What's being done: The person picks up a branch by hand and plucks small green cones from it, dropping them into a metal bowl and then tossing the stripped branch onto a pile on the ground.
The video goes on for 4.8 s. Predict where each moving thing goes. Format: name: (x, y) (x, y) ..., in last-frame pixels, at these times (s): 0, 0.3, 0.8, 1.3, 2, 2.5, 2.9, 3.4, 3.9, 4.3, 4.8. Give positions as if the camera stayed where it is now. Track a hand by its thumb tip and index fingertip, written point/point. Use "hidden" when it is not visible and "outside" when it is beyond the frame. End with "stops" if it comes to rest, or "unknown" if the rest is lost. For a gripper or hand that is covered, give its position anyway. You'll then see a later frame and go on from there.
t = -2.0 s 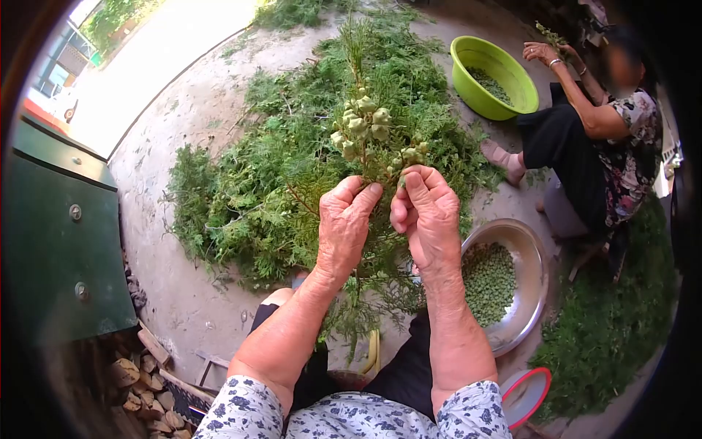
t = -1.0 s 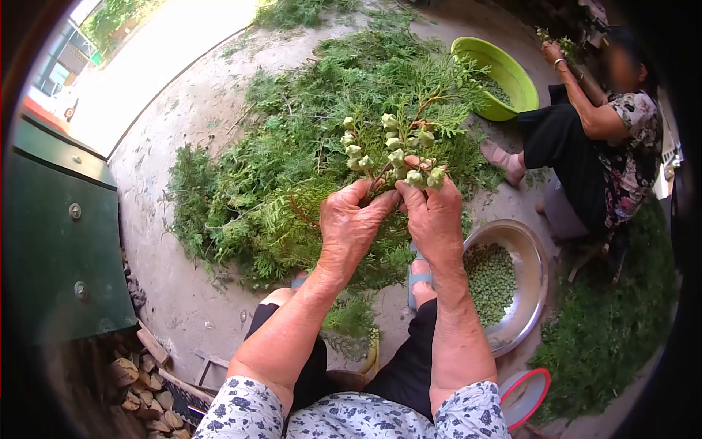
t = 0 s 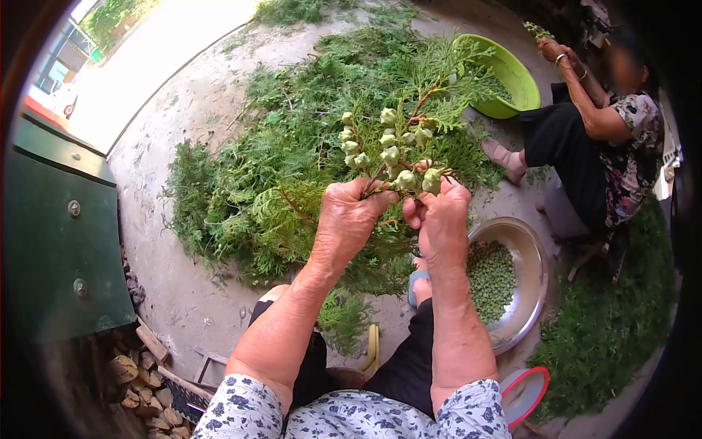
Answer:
cypress branch with green cones: (375, 181) (367, 179) (375, 179) (352, 179) (357, 180) (340, 186) (338, 180) (347, 183) (349, 180) (344, 186) (352, 189)
left hand: (392, 197)/(394, 191) (386, 196)/(392, 187) (384, 195)/(386, 188) (379, 183)/(377, 175) (387, 193)/(385, 183) (377, 188)/(373, 185) (367, 176)/(367, 175) (373, 181)/(375, 178) (378, 184)/(377, 182) (379, 188)/(373, 183) (380, 189)/(378, 187)
right hand: (416, 178)/(412, 170) (423, 170)/(421, 166) (395, 185)/(396, 186) (439, 166)/(434, 156) (416, 167)/(404, 169) (464, 155)/(444, 154) (436, 166)/(423, 169) (380, 192)/(374, 181) (404, 196)/(405, 184) (431, 165)/(423, 158) (410, 174)/(405, 162)

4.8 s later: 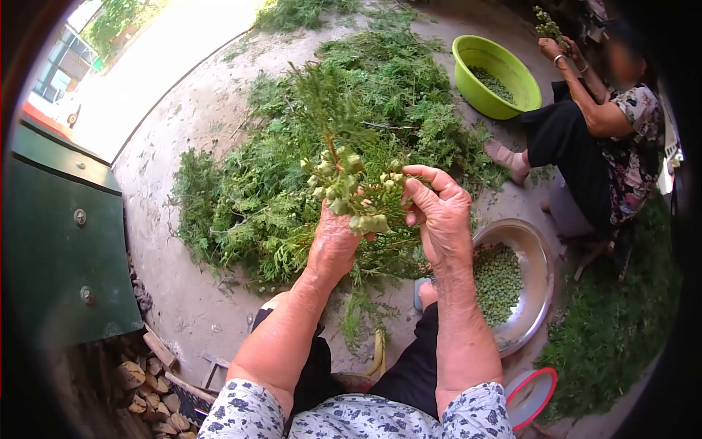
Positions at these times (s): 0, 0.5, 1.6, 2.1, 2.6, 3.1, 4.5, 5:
cypress branch with green cones: (353, 198) (338, 196) (342, 192) (355, 198) (352, 200) (350, 204) (345, 210) (340, 204)
left hand: (381, 196)/(379, 194) (376, 197)/(369, 192) (377, 190)/(376, 192) (382, 196)/(380, 194) (389, 199)/(387, 202) (381, 202)/(389, 211) (376, 201)/(382, 209) (368, 193)/(376, 204)
right hand: (409, 181)/(405, 169) (380, 201)/(389, 184) (418, 173)/(412, 165) (399, 179)/(400, 180) (423, 176)/(409, 184) (443, 165)/(425, 173) (437, 165)/(436, 168) (398, 198)/(395, 187)

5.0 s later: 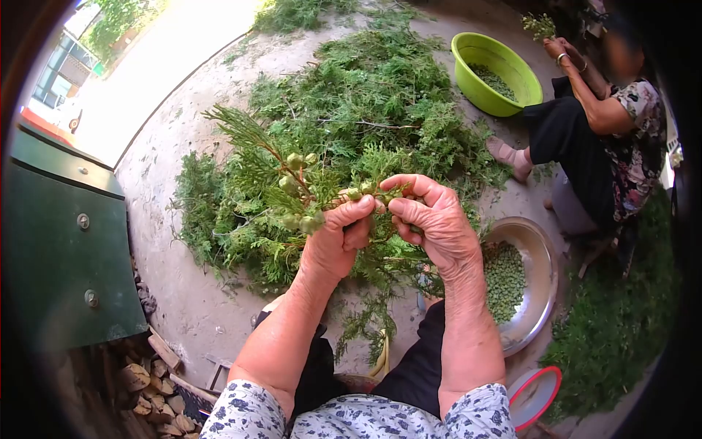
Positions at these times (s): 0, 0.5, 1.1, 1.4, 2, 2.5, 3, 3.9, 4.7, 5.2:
cypress branch with green cones: (338, 206) (351, 210) (335, 217) (336, 217) (326, 217) (329, 209) (350, 211) (361, 207) (343, 200) (355, 194)
left hand: (365, 195)/(374, 206) (380, 204)/(378, 213) (331, 189)/(346, 198) (323, 182)/(340, 188) (327, 186)/(342, 193) (364, 205)/(364, 210) (375, 225)/(372, 215) (387, 211)/(380, 214) (379, 200)/(380, 205) (376, 205)/(371, 199)
right hand: (396, 199)/(392, 189) (403, 191)/(402, 188) (539, 242)/(539, 241) (545, 285)/(545, 284) (549, 293)/(553, 282) (403, 214)/(398, 201) (388, 212)/(381, 204) (391, 209)/(396, 199) (446, 182)/(436, 180) (423, 209)/(425, 203)

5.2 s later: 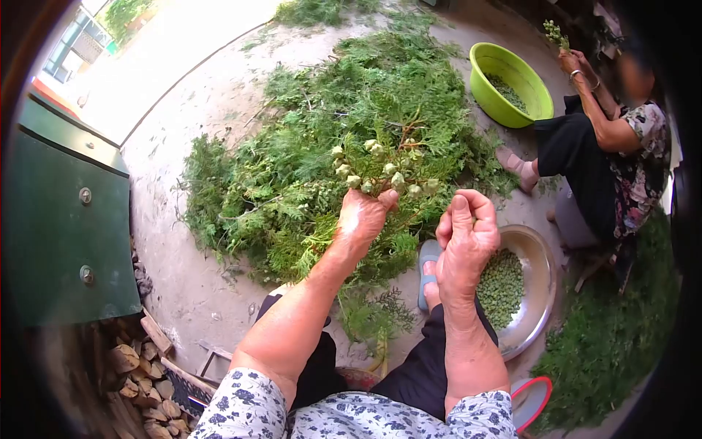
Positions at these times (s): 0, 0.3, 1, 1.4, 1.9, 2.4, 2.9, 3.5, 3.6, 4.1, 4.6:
cypress branch with green cones: (375, 184) (388, 197) (407, 196) (405, 200) (403, 199) (407, 202) (415, 207) (419, 219) stops
left hand: (396, 197)/(390, 191) (408, 208)/(397, 206) (423, 208)/(422, 196) (416, 201)/(420, 199) (410, 196)/(412, 200) (417, 197)/(420, 205) (420, 207)/(416, 212) (432, 217)/(427, 228) (432, 218)/(427, 227) (429, 217)/(424, 226) (426, 219)/(427, 211)
right hand: (447, 200)/(448, 196) (403, 211)/(411, 194) (425, 196)/(428, 188) (422, 197)/(419, 195) (438, 187)/(434, 181) (450, 185)/(446, 181) (436, 186)/(438, 183) (535, 236)/(534, 231) (533, 265)/(534, 257) (468, 224)/(474, 204) (482, 184)/(474, 181)

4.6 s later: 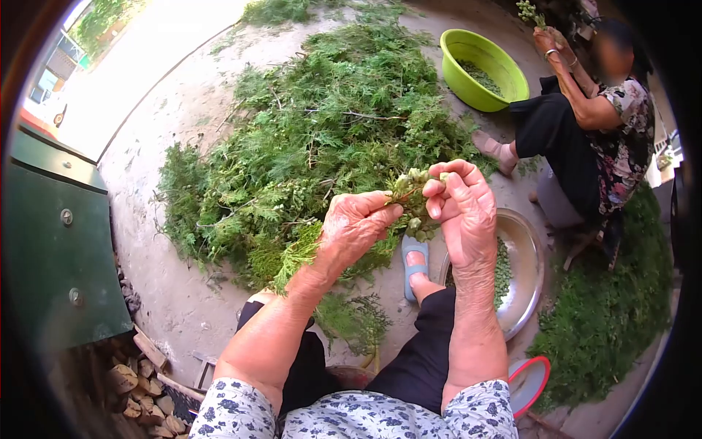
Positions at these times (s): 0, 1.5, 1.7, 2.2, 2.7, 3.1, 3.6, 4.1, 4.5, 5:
cypress branch with green cones: (389, 211) (388, 204) (386, 198) (400, 208) (401, 216) (407, 211) (400, 212) (398, 217) (402, 224) (398, 225)
left hand: (400, 210)/(401, 203) (392, 202)/(386, 216) (390, 200)/(393, 198) (399, 195)/(401, 190) (384, 208)/(395, 196) (414, 207)/(410, 182) (412, 205)/(411, 191) (412, 213)/(408, 204) (418, 222)/(415, 212) (411, 227)/(409, 216)
right hand: (455, 170)/(447, 167) (521, 235)/(521, 236) (523, 250)/(524, 248) (444, 195)/(439, 190) (434, 189)/(434, 185) (433, 187)/(440, 181) (431, 190)/(435, 179) (413, 206)/(416, 180) (424, 205)/(421, 193) (470, 176)/(458, 171)

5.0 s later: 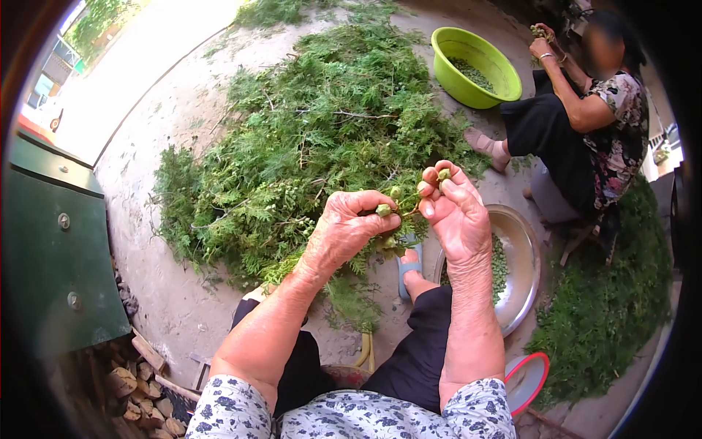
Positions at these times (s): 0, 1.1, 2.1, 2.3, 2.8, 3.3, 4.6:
cypress branch with green cones: (384, 222) (378, 222) (375, 210) (369, 198) (376, 198) (374, 206) (360, 197)
left hand: (397, 224)/(395, 213) (393, 221)/(389, 220) (380, 194)/(380, 191) (363, 178)/(362, 177) (373, 187)/(372, 183) (374, 192)/(380, 189) (350, 170)/(347, 172)
right hand: (455, 171)/(443, 166) (440, 165)/(433, 163) (459, 168)/(439, 164) (464, 168)/(449, 161) (412, 178)/(402, 177) (386, 210)/(377, 183) (437, 195)/(433, 181)

